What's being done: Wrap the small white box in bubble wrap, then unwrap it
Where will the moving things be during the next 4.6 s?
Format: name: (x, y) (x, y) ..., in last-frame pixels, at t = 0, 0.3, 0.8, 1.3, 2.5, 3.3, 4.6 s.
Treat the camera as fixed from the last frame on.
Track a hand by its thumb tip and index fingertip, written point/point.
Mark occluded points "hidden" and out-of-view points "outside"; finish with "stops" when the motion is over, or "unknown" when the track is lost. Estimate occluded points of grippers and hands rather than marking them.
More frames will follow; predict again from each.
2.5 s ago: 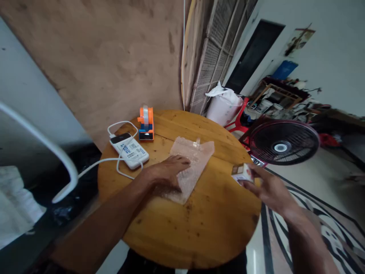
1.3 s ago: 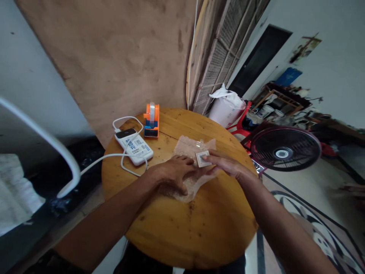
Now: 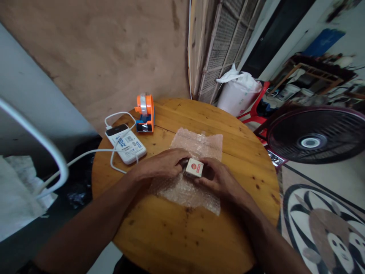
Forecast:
pinkish bubble wrap sheet: (192, 170) (192, 170) (189, 168) (189, 159) (191, 153) (195, 152) (194, 153)
left hand: (179, 167)/(193, 166) (185, 173)/(194, 165) (186, 173)/(191, 167) (184, 173)/(198, 166) (193, 169)/(194, 157) (190, 162)/(189, 163) (190, 165)/(191, 165)
right hand: (197, 179)/(197, 162) (198, 178)/(196, 160) (202, 204)/(203, 184) (202, 199)/(197, 197) (207, 168)/(203, 172) (206, 165)/(205, 167) (200, 179)/(196, 172)

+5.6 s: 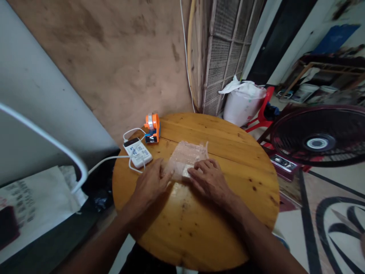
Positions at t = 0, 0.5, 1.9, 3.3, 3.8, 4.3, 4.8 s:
pinkish bubble wrap sheet: (187, 161) (188, 161) (196, 157) (198, 163) (195, 162) (196, 162) (193, 160)
left hand: (171, 171)/(165, 165) (173, 167)/(168, 171) (182, 174)/(187, 178) (189, 176)/(190, 180) (188, 177)/(189, 181) (188, 176)/(190, 180) (188, 179)/(193, 180)
right hand: (193, 179)/(190, 174) (193, 178)/(190, 174) (195, 175)/(191, 158) (206, 178)/(211, 175) (203, 176)/(212, 182) (204, 174)/(210, 171) (196, 168)/(202, 165)

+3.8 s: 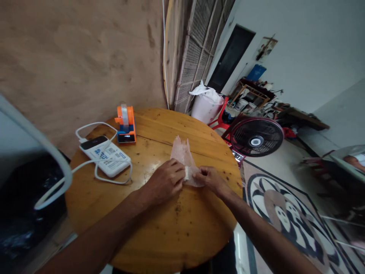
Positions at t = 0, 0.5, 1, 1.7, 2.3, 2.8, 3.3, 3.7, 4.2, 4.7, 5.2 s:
left hand: (183, 178)/(183, 182) (182, 178)/(183, 181) (181, 180)/(186, 180) (180, 178)/(192, 164) (177, 172)/(187, 163) (181, 173)/(182, 174) stops
right hand: (194, 175)/(201, 179) (194, 173)/(198, 170) (190, 168)/(193, 164) (188, 176)/(185, 158) (186, 180)/(184, 154) (186, 179)/(182, 154) (188, 176)/(185, 152) (194, 147)/(192, 138) (191, 146)/(190, 138) (190, 144)/(188, 136) (194, 146)/(193, 148)

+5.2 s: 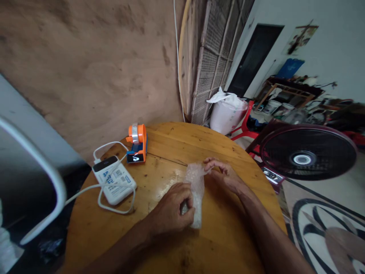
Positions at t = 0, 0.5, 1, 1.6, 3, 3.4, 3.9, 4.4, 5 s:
small white box: (194, 214) (195, 215) (195, 214) (195, 214) (193, 213) (193, 213) (187, 219) (181, 224) (184, 222)
pinkish bubble wrap sheet: (195, 192) (195, 194) (196, 193) (195, 192) (194, 199) (193, 207) (189, 215) (183, 221) (186, 221)
left hand: (189, 208)/(190, 209) (189, 208)/(191, 208) (189, 208)/(191, 210) (189, 208)/(190, 210) (188, 207)/(182, 199) (191, 208)/(189, 187) (186, 212)/(187, 210) (169, 234)/(192, 200) (188, 225)/(197, 211)
right hand: (208, 170)/(207, 173) (197, 170)/(197, 168) (204, 169)/(208, 171) (199, 169)/(203, 173) (201, 199)/(207, 198) (201, 225)/(205, 223) (197, 236)/(197, 238) (193, 241)/(187, 242) (198, 241)/(191, 242)

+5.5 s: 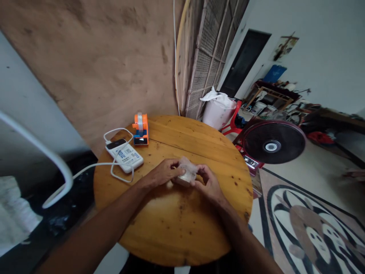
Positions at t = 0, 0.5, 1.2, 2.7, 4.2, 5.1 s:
right hand: (191, 181)/(194, 172) (190, 180)/(192, 166) (191, 178)/(189, 169) (198, 173)/(194, 172) (191, 180)/(184, 173) (197, 181)/(191, 173)

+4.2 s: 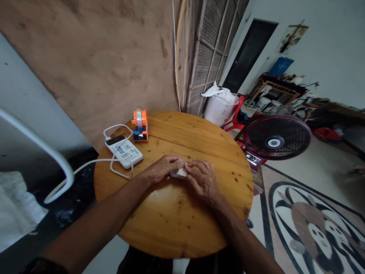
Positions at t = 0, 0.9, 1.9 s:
left hand: (186, 163)/(187, 167) (185, 167)/(189, 166) (185, 165)/(189, 157)
right hand: (190, 175)/(183, 169) (196, 176)/(190, 168) (190, 175)/(193, 160)

